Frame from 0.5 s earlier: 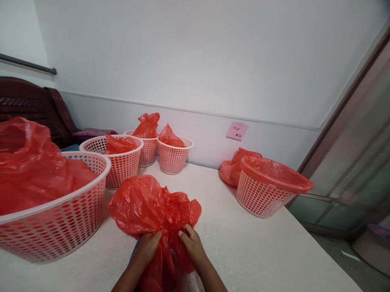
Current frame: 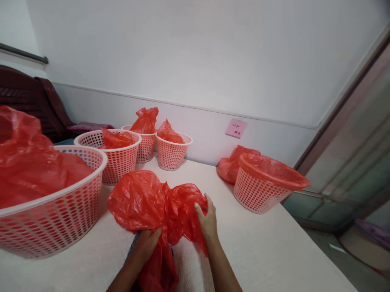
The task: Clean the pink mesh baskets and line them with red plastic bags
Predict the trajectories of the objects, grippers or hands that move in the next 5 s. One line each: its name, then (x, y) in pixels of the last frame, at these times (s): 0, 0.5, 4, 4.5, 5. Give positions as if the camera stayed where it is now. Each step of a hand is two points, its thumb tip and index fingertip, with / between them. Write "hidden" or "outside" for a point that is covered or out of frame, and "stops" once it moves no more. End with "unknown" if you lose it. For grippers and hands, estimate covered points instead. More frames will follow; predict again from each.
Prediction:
crumpled red plastic bag: (158, 269) (158, 269) (233, 266) (229, 266) (210, 238)
right hand: (198, 204)/(204, 196) (168, 233)/(163, 234) (250, 241)/(242, 234) (244, 238)/(234, 227) (217, 252)/(218, 234)

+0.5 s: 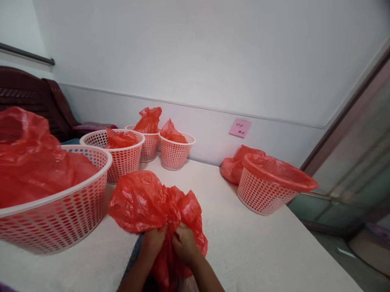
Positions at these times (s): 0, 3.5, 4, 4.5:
bunch of crumpled red plastic bags: (152, 206) (160, 207) stops
crumpled red plastic bag: (166, 268) (238, 269) (234, 268) (214, 239)
right hand: (172, 232)/(166, 234) (256, 244)/(248, 236) (250, 240)/(239, 229) (222, 253)/(223, 235)

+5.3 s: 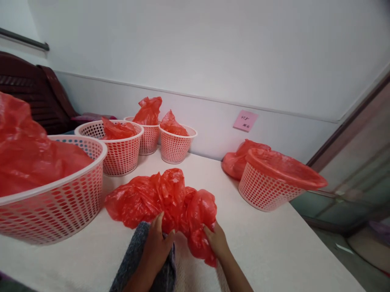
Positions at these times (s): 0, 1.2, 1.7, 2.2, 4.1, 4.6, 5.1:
pink mesh basket: (273, 185) (273, 185) (273, 185) (273, 185) (321, 287) outside outside
red plastic liner bag: (285, 168) (285, 168) (285, 168) (285, 168) (353, 251) outside outside
crumpled red plastic bag: (201, 225) (201, 229) (195, 238) (209, 243) outside stops
left hand: (170, 227)/(162, 213) (177, 217)/(176, 209) (179, 225)/(182, 231) (171, 226)/(178, 222) (180, 284)/outside unknown
right hand: (204, 222)/(203, 217) (208, 230)/(205, 224) (202, 234)/(199, 236) (227, 231)/(221, 236) outside unknown

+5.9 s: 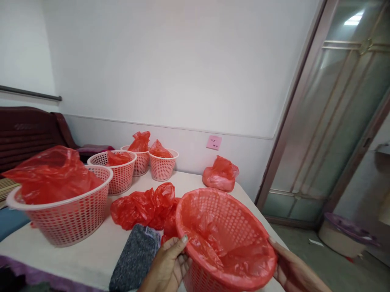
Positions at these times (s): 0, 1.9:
pink mesh basket: (222, 247) (220, 255)
left hand: (189, 237)/(188, 239) (183, 224)/(181, 231)
right hand: (263, 240)/(258, 235) (261, 223)/(266, 230)

